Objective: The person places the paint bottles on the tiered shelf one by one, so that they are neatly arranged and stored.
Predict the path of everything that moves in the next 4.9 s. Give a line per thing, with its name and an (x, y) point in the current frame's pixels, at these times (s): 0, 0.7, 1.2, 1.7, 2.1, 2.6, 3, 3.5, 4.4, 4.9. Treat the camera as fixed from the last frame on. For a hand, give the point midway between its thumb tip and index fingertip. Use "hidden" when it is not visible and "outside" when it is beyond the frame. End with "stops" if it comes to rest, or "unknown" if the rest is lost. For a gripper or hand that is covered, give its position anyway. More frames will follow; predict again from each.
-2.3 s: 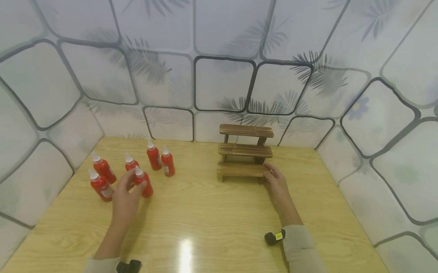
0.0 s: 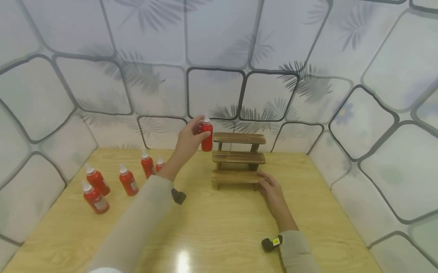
red paint bottle with white cap: (207, 136) (224, 128) (226, 124) (224, 122) stops
red paint bottle with white cap: (160, 166) (160, 166) (160, 166) (160, 166) (160, 166) (160, 166) (160, 166) (162, 170) (170, 167) (186, 160)
left hand: (208, 124) (224, 116) (228, 113) (215, 121) (196, 142) (166, 160) (162, 162) (162, 164) (172, 159) (188, 152)

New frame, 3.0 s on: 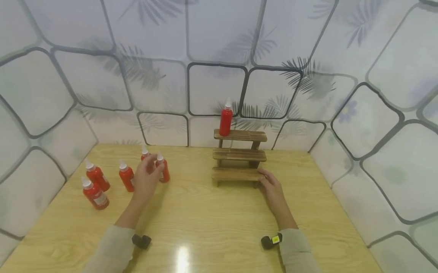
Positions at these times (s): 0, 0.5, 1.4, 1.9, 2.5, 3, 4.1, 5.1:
red paint bottle with white cap: (163, 169) (162, 169) (171, 167) (187, 160) (214, 147) (231, 137) (247, 122) (247, 122)
left hand: (161, 160) (162, 161) (172, 157) (188, 150) (215, 136) (234, 126) (250, 112) (251, 103)

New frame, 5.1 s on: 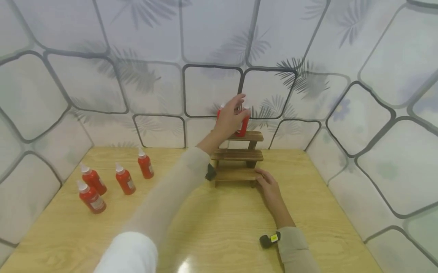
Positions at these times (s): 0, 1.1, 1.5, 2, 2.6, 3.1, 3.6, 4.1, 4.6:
red paint bottle with white cap: (125, 180) (125, 180) (125, 180) (125, 180) (125, 181) (125, 180) (131, 179) (147, 179) (168, 179)
left hand: (247, 103) (189, 150) (153, 161) (121, 170) (122, 169) (122, 171) (129, 167) (146, 169) (169, 170)

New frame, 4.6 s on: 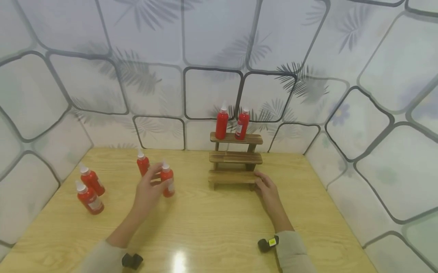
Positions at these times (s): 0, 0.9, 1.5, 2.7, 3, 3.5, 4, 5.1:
red paint bottle with white cap: (167, 180) (206, 173) (232, 160) (258, 129) (259, 127) stops
left hand: (168, 172) (209, 165) (236, 152) (261, 121) (262, 119) (264, 116) (264, 115) (262, 118)

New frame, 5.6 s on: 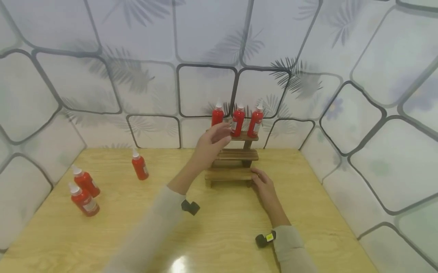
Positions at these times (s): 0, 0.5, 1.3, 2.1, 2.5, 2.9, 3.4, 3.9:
red paint bottle with white cap: (140, 166) (140, 166) (140, 166) (141, 166) (139, 166) (143, 163) (162, 159) (186, 148)
left hand: (230, 131) (183, 144) (133, 149) (139, 156) (136, 156) (140, 152) (162, 148) (186, 139)

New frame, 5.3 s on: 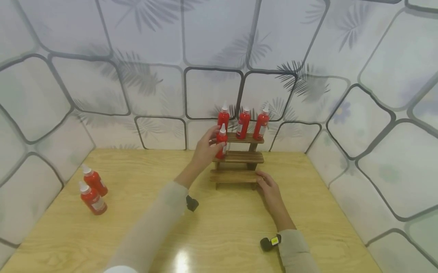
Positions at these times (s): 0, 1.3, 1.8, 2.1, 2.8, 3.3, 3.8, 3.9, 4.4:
red paint bottle with white cap: (93, 199) (93, 199) (93, 199) (93, 199) (92, 200) (92, 200) (115, 199) (121, 197) (154, 192)
left hand: (223, 134) (151, 169) (112, 189) (89, 191) (90, 190) (90, 189) (113, 187) (119, 185) (153, 181)

